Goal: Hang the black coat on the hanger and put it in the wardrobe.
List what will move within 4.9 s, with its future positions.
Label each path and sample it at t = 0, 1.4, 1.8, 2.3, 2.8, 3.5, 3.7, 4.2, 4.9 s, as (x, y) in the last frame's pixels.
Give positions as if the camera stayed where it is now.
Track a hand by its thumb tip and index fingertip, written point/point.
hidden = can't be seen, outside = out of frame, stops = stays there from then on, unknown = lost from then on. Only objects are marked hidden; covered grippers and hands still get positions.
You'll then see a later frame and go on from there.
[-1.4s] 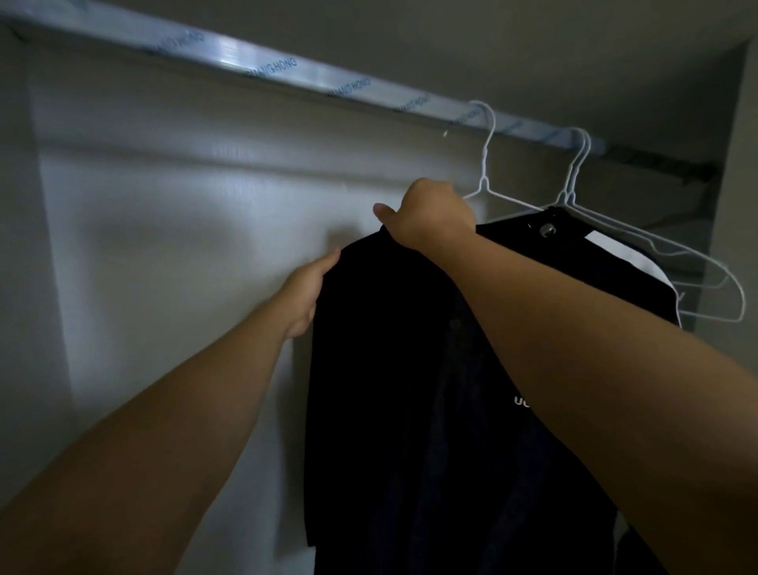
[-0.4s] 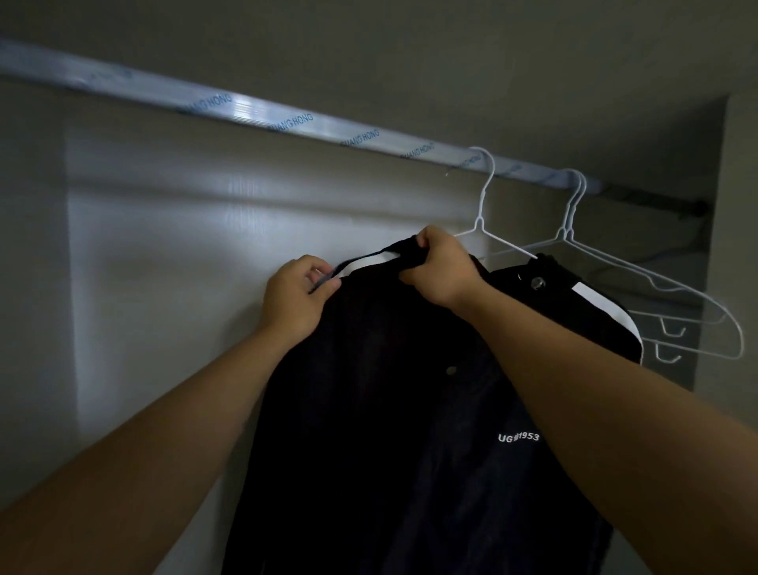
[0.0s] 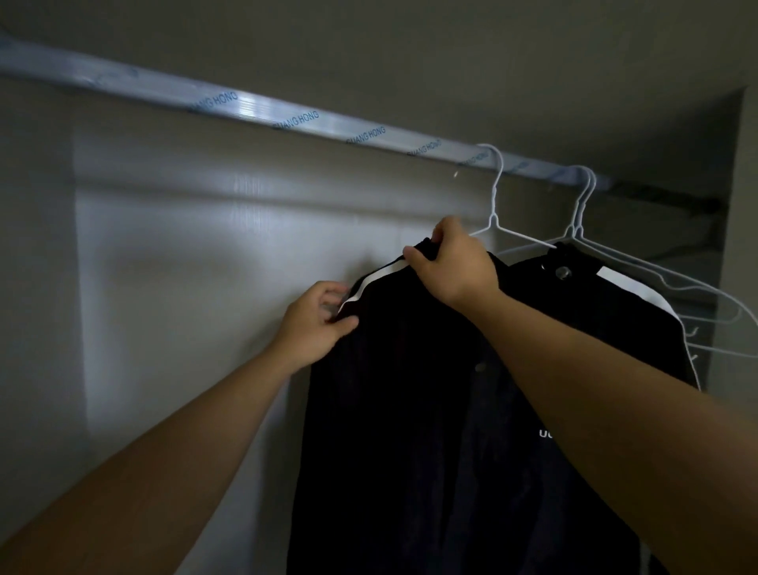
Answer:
black coat with white stripes: (474, 415) (488, 420) (486, 421) (484, 423) (484, 418) (498, 422) (494, 422) (496, 426) (501, 432)
left hand: (351, 319)/(346, 294) (356, 296)/(363, 301) (357, 295)/(366, 294) (519, 272)/(521, 256) (605, 290)/(596, 284) (599, 277)/(589, 283) (592, 274)/(582, 283) (585, 277)/(587, 286) (587, 278)/(597, 288)
right hand: (407, 246)/(436, 244) (396, 269)/(399, 269) (391, 269)/(399, 268) (611, 271)/(626, 256) (631, 312)/(624, 310) (654, 314)/(661, 327) (642, 326)/(636, 347) (686, 326)/(683, 357) (645, 335)/(649, 363)

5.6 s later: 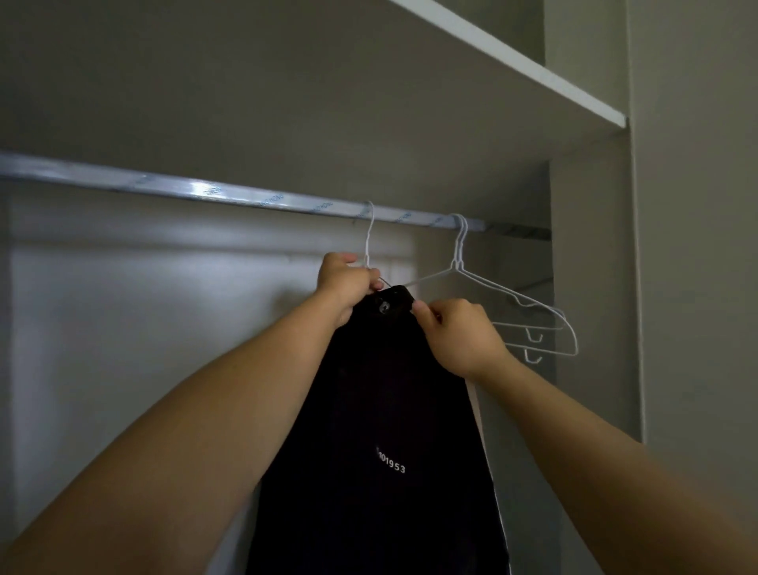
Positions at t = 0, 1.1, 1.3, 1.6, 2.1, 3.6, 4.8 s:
black coat with white stripes: (373, 433) hidden hidden outside stops
white wire hanger: (368, 267) outside outside outside hidden hidden hidden
white notched wire hanger: (457, 288) (457, 288) (457, 288) (457, 288) (461, 295) (434, 293) (389, 276)
left hand: (374, 274)/(358, 260) (18, 267)/(25, 271) (7, 251)/(17, 264) (223, 254)/(198, 257) (444, 311)/(456, 319) (466, 332)/(470, 308) (418, 290)/(406, 311)
right hand: (417, 301)/(435, 340) (62, 333)/(54, 371) (18, 341)/(27, 381) (285, 298)/(282, 328) (543, 323)/(539, 306) (533, 292)/(542, 304) (551, 320)/(548, 322)

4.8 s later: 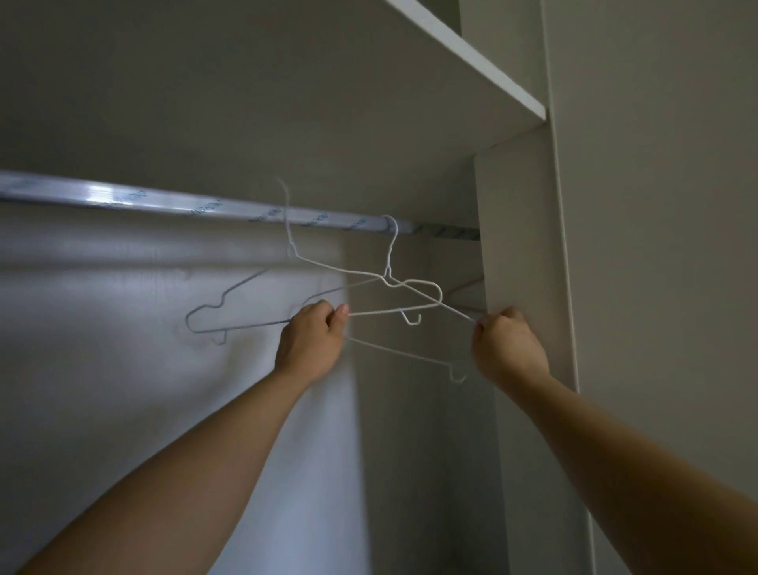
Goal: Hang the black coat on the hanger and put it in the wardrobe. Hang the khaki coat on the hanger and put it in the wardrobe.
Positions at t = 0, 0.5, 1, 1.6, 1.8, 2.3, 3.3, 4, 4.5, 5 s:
white notched wire hanger: (302, 290) (360, 313) (542, 417) outside outside hidden hidden hidden hidden hidden
left hand: (340, 304)/(328, 330) (386, 349)/(359, 364) (493, 505)/(476, 504) outside unknown
right hand: (486, 327)/(483, 329) (459, 285)/(451, 324) (545, 436)/(569, 393) outside unknown

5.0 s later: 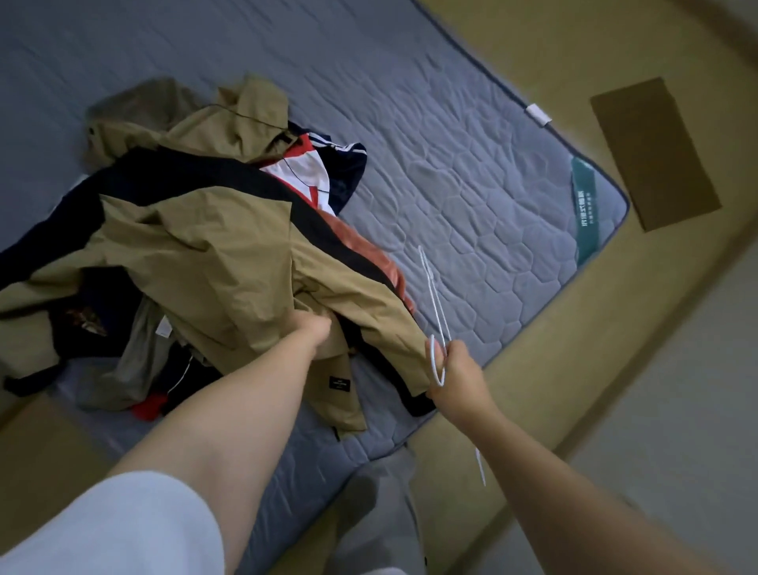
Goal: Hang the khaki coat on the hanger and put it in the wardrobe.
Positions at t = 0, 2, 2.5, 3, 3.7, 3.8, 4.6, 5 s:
white notched wire hanger: (448, 356) (374, 556) outside outside hidden hidden hidden hidden
khaki coat with black panels: (219, 255) (75, 489) (10, 566) outside (70, 520) (91, 522) outside (124, 543)
right hand: (429, 350)/(440, 368) (287, 475)/(322, 515) unknown

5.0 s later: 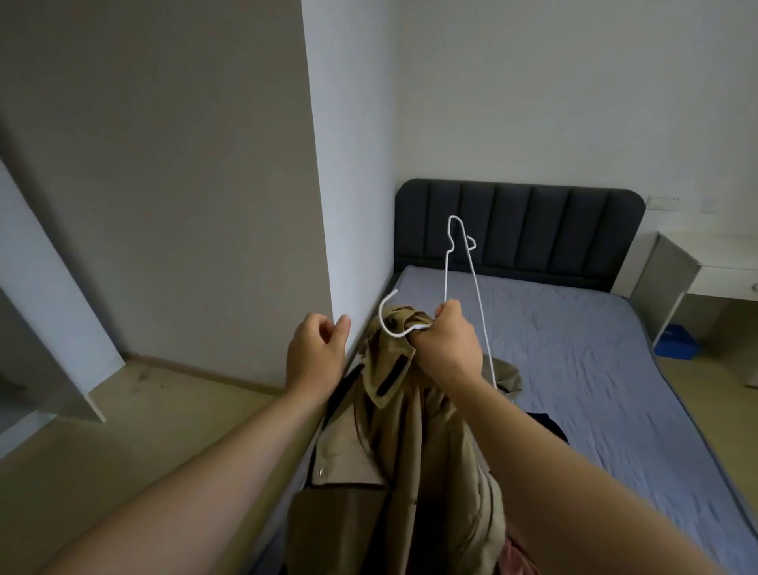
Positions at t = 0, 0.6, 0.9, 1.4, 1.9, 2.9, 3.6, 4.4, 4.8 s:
white notched wire hanger: (459, 314) (482, 310) (504, 311) (491, 331) (461, 369) (414, 434) (437, 419) (437, 387) (414, 391)
khaki coat with black panels: (397, 456) (452, 461) (447, 461) (434, 459) (407, 469) (375, 500) (397, 477) (409, 437) (372, 435)
left hand: (346, 317)/(336, 334) (400, 482)/(391, 479) (368, 392)/(377, 401) (367, 403)/(375, 420) (368, 392)/(390, 388) (318, 375)/(314, 368) (424, 372)/(427, 341) (443, 356)/(422, 355) (420, 341)/(390, 348)
right hand: (420, 326)/(433, 319) (449, 321)/(457, 327) (479, 326)/(482, 337) (447, 320)/(466, 360) (447, 378)/(469, 388) (411, 416)/(407, 433) (413, 383)/(412, 371) (436, 348)/(418, 358) (414, 457)/(423, 389)

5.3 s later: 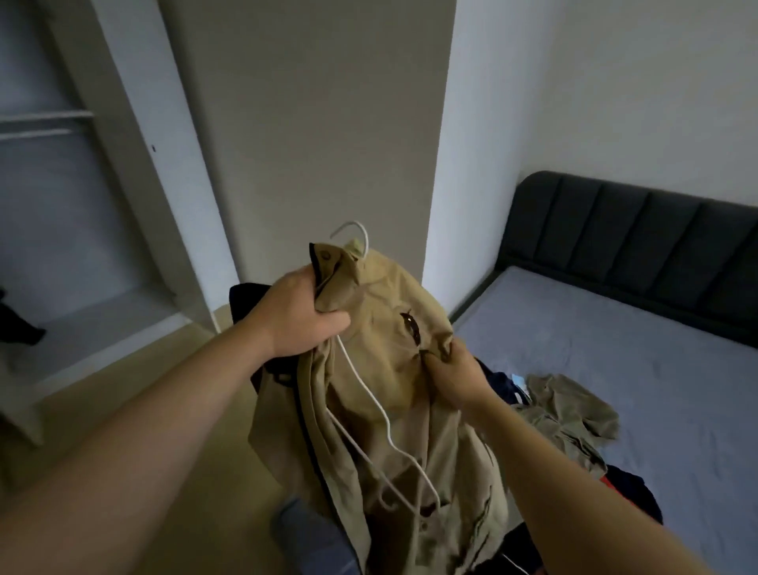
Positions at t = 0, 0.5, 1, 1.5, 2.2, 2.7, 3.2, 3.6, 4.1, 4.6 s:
white notched wire hanger: (355, 385) (235, 378) (123, 329) (75, 266) (64, 210) (23, 175) (48, 171) (46, 165) (49, 167) (56, 166)
khaki coat with black panels: (373, 409) (243, 426) (101, 372) (125, 297) (80, 249) (42, 213) (58, 198) (51, 186) (51, 185) (67, 193)
left hand: (344, 312)/(335, 302) (235, 340)/(221, 315) (118, 284)/(115, 270) (57, 229)/(41, 230) (61, 194)/(55, 195) (32, 165)/(30, 165) (34, 172)/(34, 159) (43, 201)/(45, 193) (30, 171)/(32, 167) (44, 172)/(40, 169)
right hand: (421, 351)/(425, 349) (260, 346)/(227, 308) (144, 294)/(165, 297) (158, 218)/(172, 224) (98, 202)/(105, 206) (56, 196)/(65, 192) (71, 174)/(73, 174) (63, 169)/(66, 169) (66, 168)/(68, 168) (67, 164)/(72, 166)

